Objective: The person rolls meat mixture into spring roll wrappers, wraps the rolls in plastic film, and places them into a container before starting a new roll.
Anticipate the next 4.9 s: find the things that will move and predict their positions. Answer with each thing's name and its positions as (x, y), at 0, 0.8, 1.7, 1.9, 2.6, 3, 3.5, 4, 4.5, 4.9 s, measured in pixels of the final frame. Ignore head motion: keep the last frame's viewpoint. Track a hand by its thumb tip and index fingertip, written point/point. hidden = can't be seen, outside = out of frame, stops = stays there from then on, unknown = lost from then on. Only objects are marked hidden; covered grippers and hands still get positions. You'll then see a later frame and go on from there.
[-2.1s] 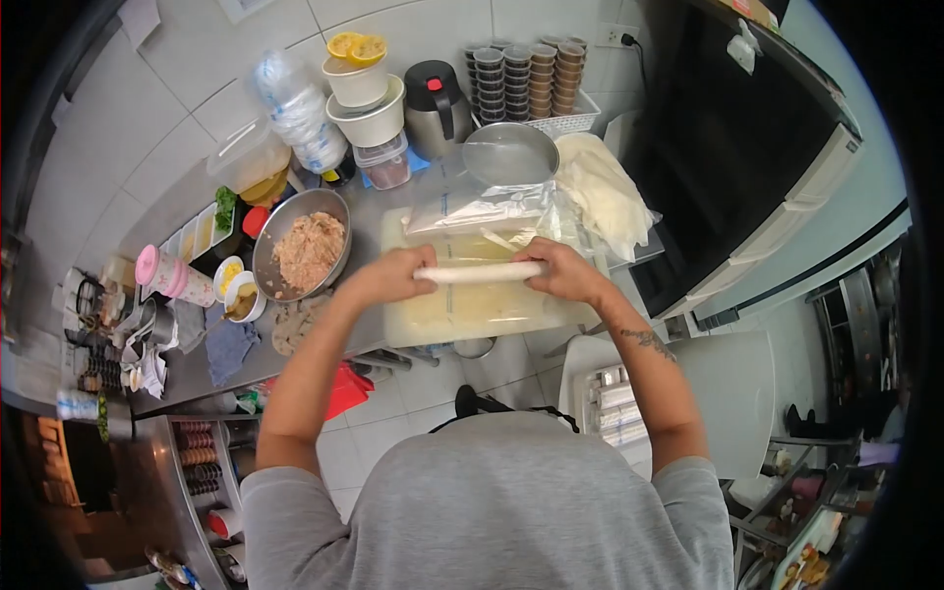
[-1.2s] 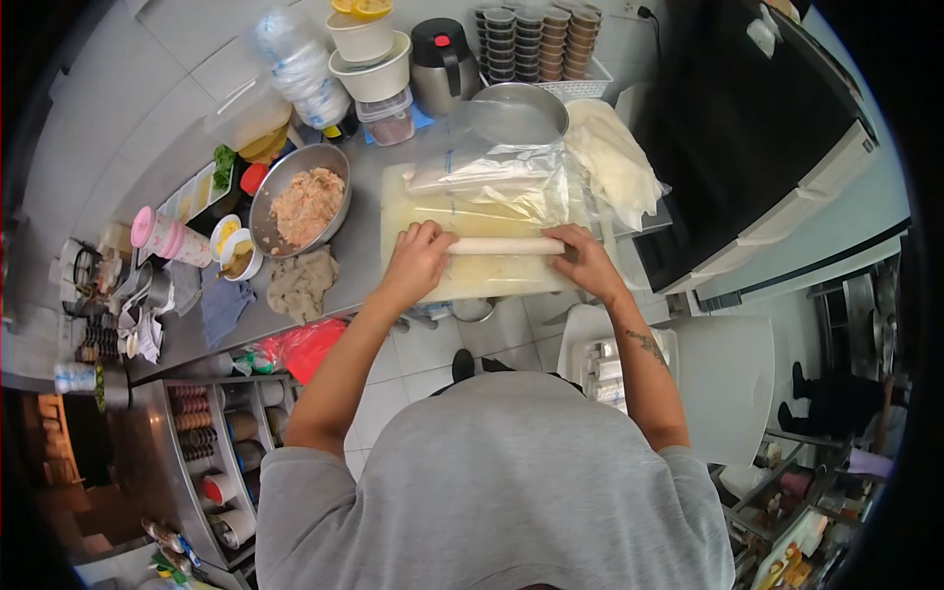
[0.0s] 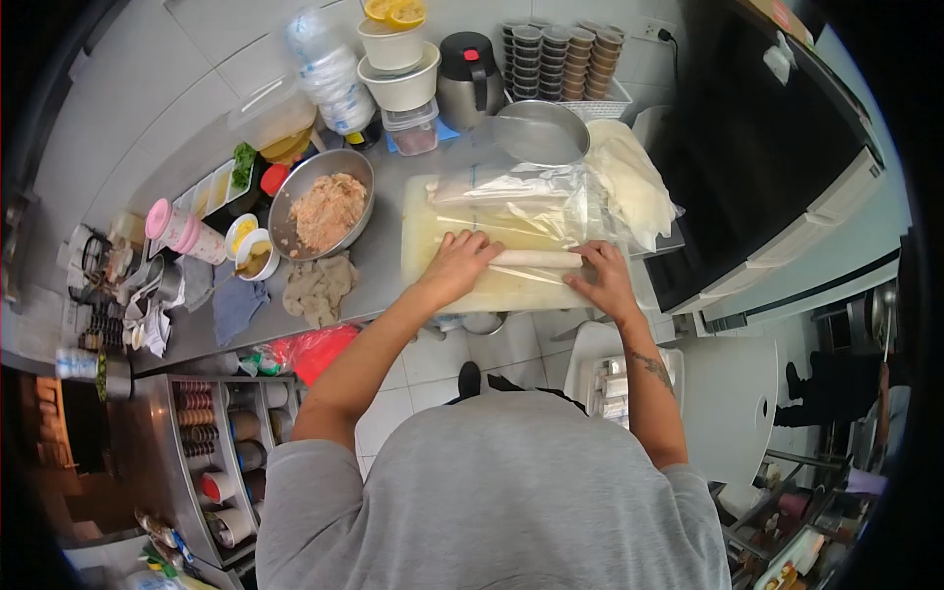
spring roll: (519, 258) (513, 259) (512, 259) (513, 259) (515, 256) (513, 253) (515, 276) (515, 275) (509, 271) (503, 268)
left hand: (479, 267)/(500, 248) (453, 272)/(463, 245) (469, 264)/(474, 250) (469, 262)/(474, 245) (459, 261)/(465, 250) (458, 248)/(456, 242) (458, 272)/(453, 263) (454, 264)/(449, 259) (431, 246)/(437, 234) (423, 181)/(432, 170)
right hand: (573, 280)/(576, 252) (576, 276)/(580, 250) (554, 267)/(561, 251) (565, 264)/(568, 245) (575, 280)/(575, 257) (571, 255)/(571, 248) (579, 269)/(582, 247) (601, 266)/(611, 237) (537, 293)/(534, 264) (537, 289)/(535, 260)

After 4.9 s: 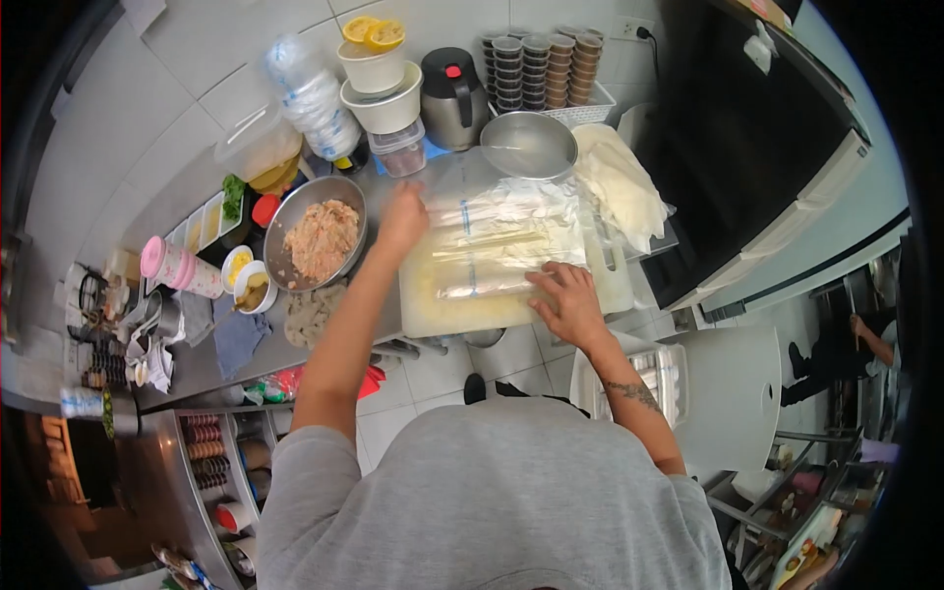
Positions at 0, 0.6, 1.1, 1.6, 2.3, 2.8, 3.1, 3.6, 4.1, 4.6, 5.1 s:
spring roll: hidden (491, 208) (488, 205) (447, 172) (510, 207) (513, 269) (514, 268) (505, 272) stops
clear plastic sheet: (499, 227) (499, 226) (499, 227) (499, 232) (513, 242) stops
left hand: (415, 203)/(423, 191) (428, 195)/(433, 192) (437, 210)/(439, 201) (406, 146)/(411, 138) (421, 169)/(435, 157) (457, 279)/(469, 261) (459, 277)/(470, 261) (448, 282)/(464, 250) (436, 276)/(430, 246) (436, 270)/(430, 241) (436, 268)/(440, 239)
right hand: (536, 303)/(532, 275) (532, 267)/(529, 251) (520, 258)/(520, 238) (523, 257)/(522, 238) (555, 222)/(530, 211) (559, 269)/(548, 257) (561, 264)/(548, 253) (551, 269)/(550, 253) (511, 294)/(517, 254) stops

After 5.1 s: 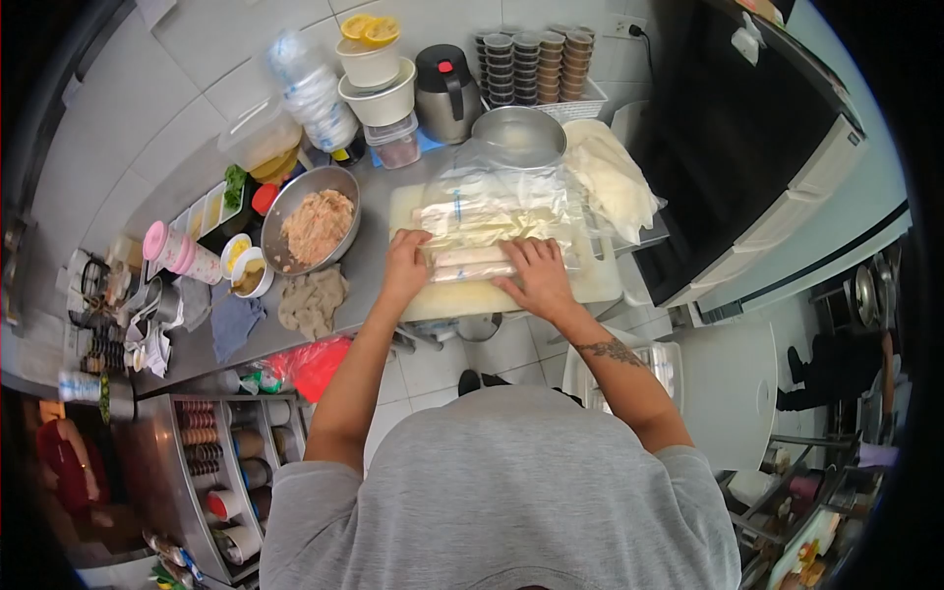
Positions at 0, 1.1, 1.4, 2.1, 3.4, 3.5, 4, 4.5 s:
spring roll: (484, 205) (484, 205) (484, 205) (484, 205) (489, 218) (492, 221) (497, 253) (495, 256)
left hand: (426, 255)/(430, 227) (456, 281)/(458, 257) (465, 286)/(466, 247) (460, 248)/(478, 240) (462, 230)/(468, 214) (463, 233)/(469, 217) (470, 263)/(474, 248) (469, 268)/(475, 251)
right hand: (498, 280)/(505, 242) (491, 293)/(485, 262) (518, 282)/(518, 242) (483, 264)/(484, 242) (520, 222)/(514, 209) (523, 228)/(517, 215) (526, 256)/(520, 245) (522, 259)/(517, 247)

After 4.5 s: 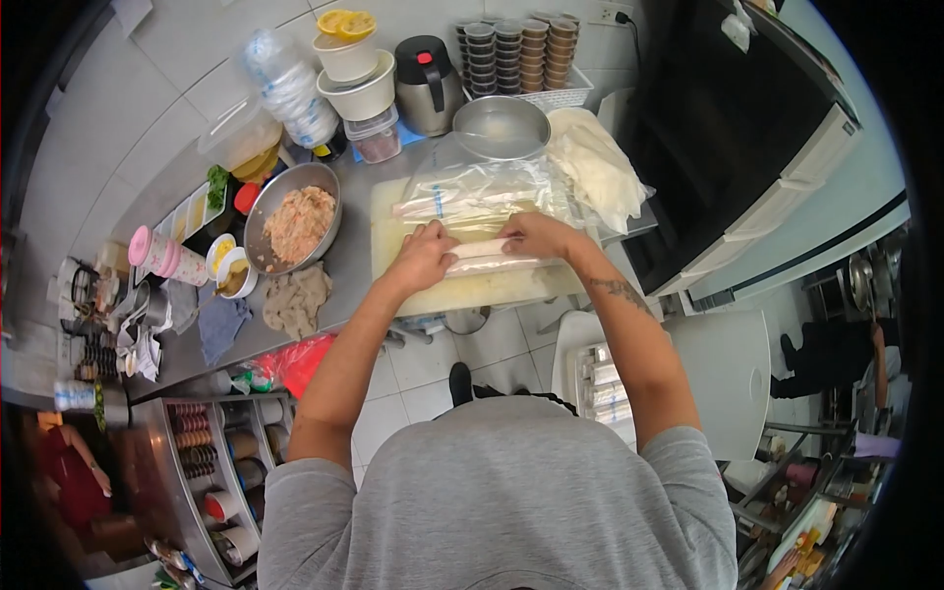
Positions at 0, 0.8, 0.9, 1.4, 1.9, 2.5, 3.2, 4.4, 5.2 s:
spring roll: (465, 204) (465, 204) (465, 204) (465, 204) (465, 204) (465, 204) (465, 204) (466, 197) (428, 177)
left hand: (452, 262)/(457, 244) (454, 284)/(457, 243) (452, 283)/(454, 238) (419, 276)/(407, 230) (456, 279)/(461, 246) (452, 260)/(459, 250) (453, 237)/(473, 224) (445, 197)/(461, 189) (391, 169)/(398, 158)
right hand: (505, 252)/(500, 240) (490, 275)/(490, 240) (490, 276)/(490, 243) (489, 277)/(488, 242) (500, 278)/(500, 240) (498, 240)/(506, 244) (467, 277)/(476, 244) (488, 231)/(484, 209) (489, 223)/(486, 196)

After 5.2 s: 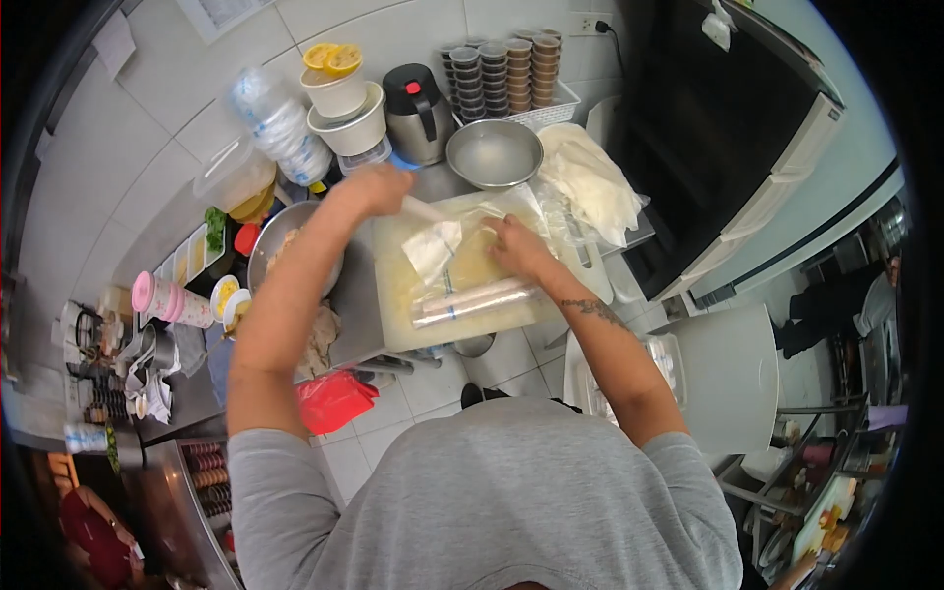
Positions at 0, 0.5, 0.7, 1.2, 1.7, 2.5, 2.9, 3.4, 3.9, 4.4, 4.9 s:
spring roll: (428, 211) (424, 211) (471, 242) (486, 274) (481, 272) (483, 260) (486, 275) (474, 280) stops
left hand: (390, 204)/(395, 193) (379, 207)/(393, 182) (434, 254)/(439, 229) (458, 293)/(467, 273) (443, 285)/(453, 268) (436, 274)/(451, 250) (444, 286)/(459, 272) (424, 274)/(435, 259) (400, 294)/(402, 260) (435, 257)/(445, 230) (448, 279)/(446, 239)
right hand: (491, 250)/(485, 223) (462, 210)/(458, 198) (501, 246)/(488, 243) (525, 272)/(512, 259) (511, 259)/(508, 255) (511, 245)/(511, 246) (522, 261)/(520, 260) (516, 264)/(509, 257) (480, 326)/(471, 273) (477, 323)/(471, 281) (492, 321)/(482, 268)

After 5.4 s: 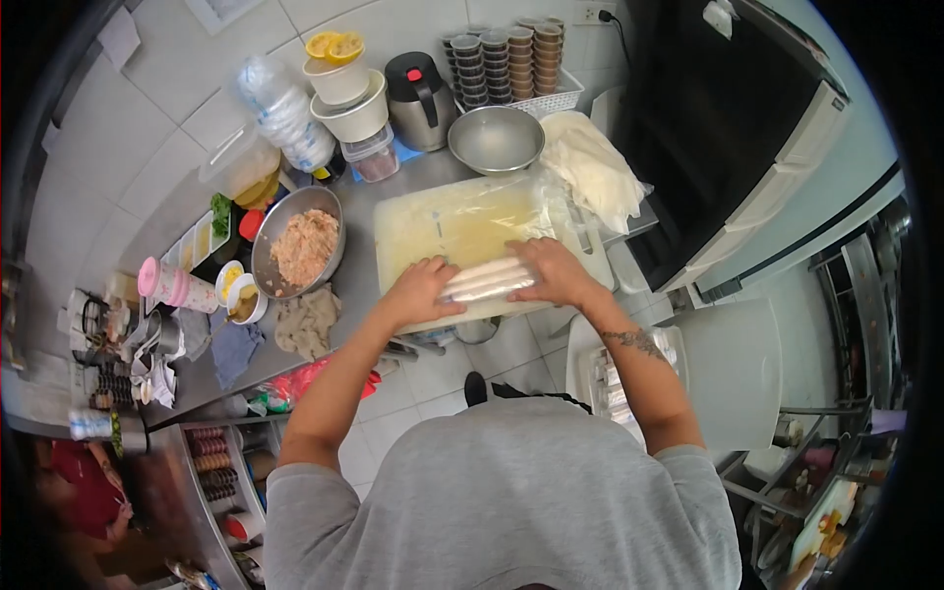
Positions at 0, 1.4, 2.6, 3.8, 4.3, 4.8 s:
clear plastic sheet: (481, 246) (485, 251) (547, 288) (655, 382) stops
left hand: (458, 312)/(457, 272) (468, 281)/(459, 239) (526, 282)/(526, 266) (641, 384)/(652, 390) (642, 382)/(659, 384) (637, 370)/(657, 365)
right hand: (513, 296)/(513, 253) (489, 275)/(484, 235) (538, 290)/(535, 281) (648, 428)/(667, 420) (643, 418)/(661, 411) (645, 411)/(662, 399)

